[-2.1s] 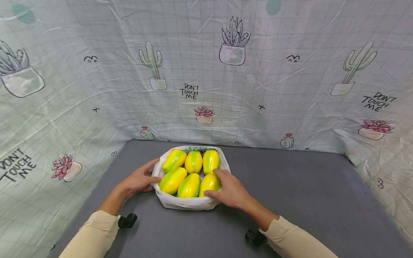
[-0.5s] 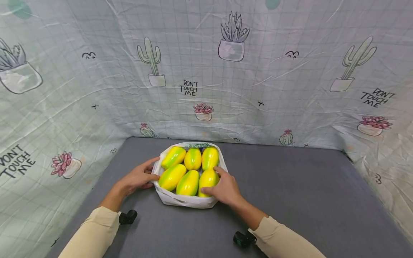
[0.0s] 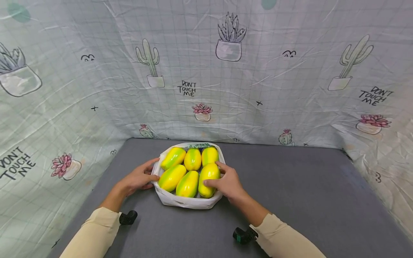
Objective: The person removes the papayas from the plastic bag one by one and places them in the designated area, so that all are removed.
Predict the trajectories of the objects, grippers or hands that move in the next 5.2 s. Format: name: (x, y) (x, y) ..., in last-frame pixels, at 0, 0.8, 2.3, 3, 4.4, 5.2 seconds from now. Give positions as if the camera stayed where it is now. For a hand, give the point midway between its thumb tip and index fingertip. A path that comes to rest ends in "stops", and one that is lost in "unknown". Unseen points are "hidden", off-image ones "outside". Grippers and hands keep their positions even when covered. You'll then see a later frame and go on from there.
yellow-green papaya: (208, 180) (216, 172) (240, 165) (247, 164) (263, 161) (270, 158)
right hand: (209, 172) (215, 164) (238, 158) (245, 157) (260, 153) (266, 150)

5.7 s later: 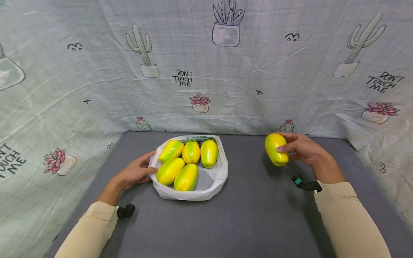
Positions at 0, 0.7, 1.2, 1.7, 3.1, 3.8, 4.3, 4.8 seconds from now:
yellow-green papaya: (277, 149) (287, 150) (294, 149) (299, 150) (306, 153) (307, 155) stops
right hand: (273, 141) (284, 140) (291, 140) (297, 142) (305, 144) (306, 146) (309, 148) (309, 149)

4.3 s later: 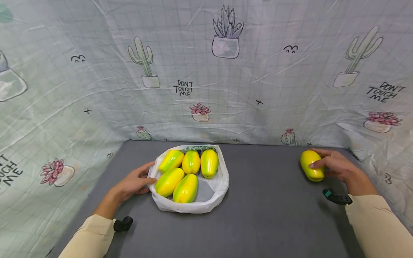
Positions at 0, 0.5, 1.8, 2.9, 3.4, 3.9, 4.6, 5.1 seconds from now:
right hand: (311, 157) (311, 158) (316, 154) (302, 146) (295, 147) (287, 149) (276, 154) (268, 156)

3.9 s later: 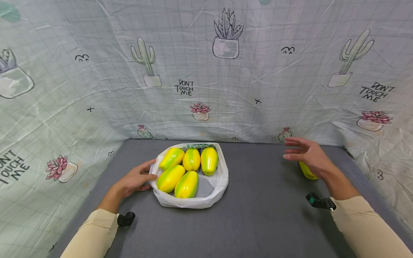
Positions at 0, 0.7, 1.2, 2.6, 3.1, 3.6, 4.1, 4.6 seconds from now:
right hand: (284, 146) (274, 151) (266, 153) (234, 163) (224, 163) (216, 160) (212, 156) (209, 156)

